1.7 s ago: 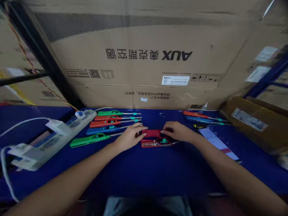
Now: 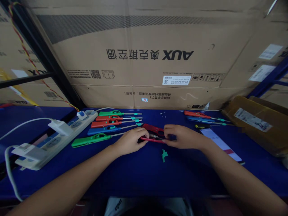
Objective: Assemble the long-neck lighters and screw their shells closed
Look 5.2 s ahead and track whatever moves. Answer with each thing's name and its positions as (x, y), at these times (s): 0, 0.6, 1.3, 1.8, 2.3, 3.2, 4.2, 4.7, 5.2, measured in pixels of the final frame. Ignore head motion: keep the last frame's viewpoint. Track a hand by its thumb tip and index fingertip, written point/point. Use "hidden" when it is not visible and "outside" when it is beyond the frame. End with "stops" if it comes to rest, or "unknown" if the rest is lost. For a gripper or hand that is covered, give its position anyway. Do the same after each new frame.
red lighter shell half (base): (154, 140) (158, 144) (159, 148) (155, 143) (158, 150) stops
small green trigger piece: (164, 155) (164, 155) (164, 155) (165, 160) (166, 141) (163, 140) stops
lighter gas tank and metal neck assembly: (160, 138) (161, 140) (165, 136) (171, 138) (171, 138) (161, 133) stops
left hand: (146, 140)/(148, 140) (150, 144)/(156, 144) (152, 151)/(155, 147) (150, 149)/(156, 142) (153, 158)/(159, 149) (148, 137)/(152, 134) (151, 139)/(155, 136) (148, 136)/(151, 134) (154, 157)/(154, 149)
right hand: (166, 141)/(168, 141) (164, 144)/(159, 141) (165, 132)/(159, 131) (171, 161)/(165, 163) (168, 144)/(168, 144) (168, 132)/(166, 134) (165, 127)/(164, 129) (167, 134)/(165, 135) (166, 143)/(165, 142)

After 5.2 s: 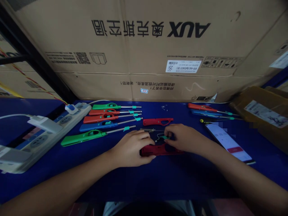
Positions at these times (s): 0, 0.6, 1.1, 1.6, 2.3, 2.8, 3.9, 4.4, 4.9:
red lighter shell half (base): (161, 150) (160, 151) (160, 151) (160, 151) (162, 151) (156, 144) (156, 144) (155, 141) (154, 140)
small green trigger piece: (165, 138) (178, 126) stops
lighter gas tank and metal neck assembly: (162, 131) (167, 131) (159, 132) (161, 133) (170, 135) (167, 133) (162, 132) (160, 138) (159, 140)
left hand: (154, 156)/(154, 147) (145, 132)/(147, 131) (146, 135)/(150, 130) (147, 134)/(150, 131) (153, 151)/(150, 143) (149, 141)/(149, 139) (151, 149)/(154, 131) (150, 145)/(154, 131) (152, 145)/(155, 134)
right hand: (168, 140)/(167, 139) (181, 126)/(178, 126) (162, 142)/(158, 140) (160, 137)/(158, 135) (175, 133)/(181, 137) (175, 134)/(174, 136) (161, 134)/(157, 132) (160, 140)/(157, 138) (158, 143)/(154, 140)

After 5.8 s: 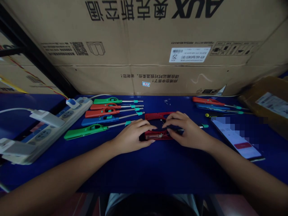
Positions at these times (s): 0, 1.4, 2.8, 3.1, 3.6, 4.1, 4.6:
lighter gas tank and metal neck assembly: (166, 134) (162, 136) (170, 133) (170, 134) (170, 131) (169, 137) (169, 141)
left hand: (153, 140)/(157, 129) (154, 134)/(156, 134) (149, 138)/(155, 138) (149, 138)/(154, 138) (148, 139)/(154, 138) (149, 139)/(154, 138) (152, 142)/(156, 142)
right hand: (170, 130)/(163, 129) (162, 134)/(158, 132) (180, 129)/(174, 128) (178, 132)/(175, 132) (176, 129)/(175, 130) (171, 133)/(169, 132) (164, 132)/(163, 132)

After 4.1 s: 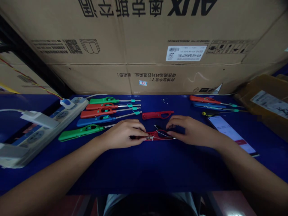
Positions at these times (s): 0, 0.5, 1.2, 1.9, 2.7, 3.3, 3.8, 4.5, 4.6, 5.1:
lighter gas tank and metal neck assembly: (166, 136) (166, 140) (161, 140) (167, 139) (166, 140) (164, 138) (164, 138) (165, 135) (165, 134) (163, 135)
left hand: (146, 139)/(151, 138) (149, 142)/(154, 141) (150, 142)/(155, 142) (148, 141)/(157, 133) (149, 142)/(161, 134) (148, 139)/(159, 127) (148, 139)/(159, 128) (145, 137)/(157, 128) (145, 136)/(157, 127) (144, 137)/(157, 132)
right hand: (169, 132)/(166, 131) (162, 131)/(160, 131) (163, 136)/(159, 139) (171, 135)/(167, 137) (169, 137)/(166, 138) (163, 130)/(161, 131) (159, 131)/(162, 131) (166, 128)/(163, 130) (167, 130)/(164, 133) (166, 133)/(164, 136)

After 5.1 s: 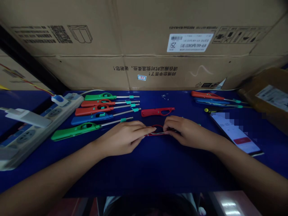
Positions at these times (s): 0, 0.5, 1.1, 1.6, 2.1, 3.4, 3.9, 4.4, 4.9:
left hand: (143, 136)/(157, 130) (147, 136)/(157, 134) (147, 137)/(158, 135) (148, 136)/(154, 136) stops

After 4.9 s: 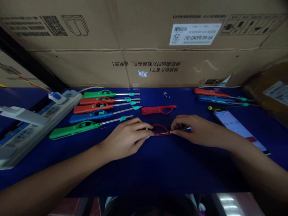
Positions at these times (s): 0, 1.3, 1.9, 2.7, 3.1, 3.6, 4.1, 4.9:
red lighter shell half (base): (156, 131) (153, 125) (152, 124) (154, 128) (154, 128) (154, 128) (150, 129) (146, 130)
small green trigger piece: (182, 116) (182, 116) (182, 116) (182, 116) (182, 116) (177, 115) (160, 128) (157, 128)
lighter gas tank and metal neck assembly: (167, 133) (166, 125) (165, 125) (166, 130) (170, 129) (170, 129) (172, 129) (168, 128)
left hand: (149, 136)/(155, 136) (145, 129)/(151, 129) (145, 129)/(151, 128) (148, 132)/(154, 132) (148, 132)/(155, 130) (148, 134)/(153, 128) (156, 136)/(156, 118) (155, 132)/(158, 124)
right hand: (174, 130)/(171, 133) (171, 124)/(167, 126) (170, 124)/(166, 125) (168, 127)/(170, 130) (183, 108)/(182, 111) (177, 116)/(177, 116) (164, 130)/(162, 124) (160, 127)/(161, 124)

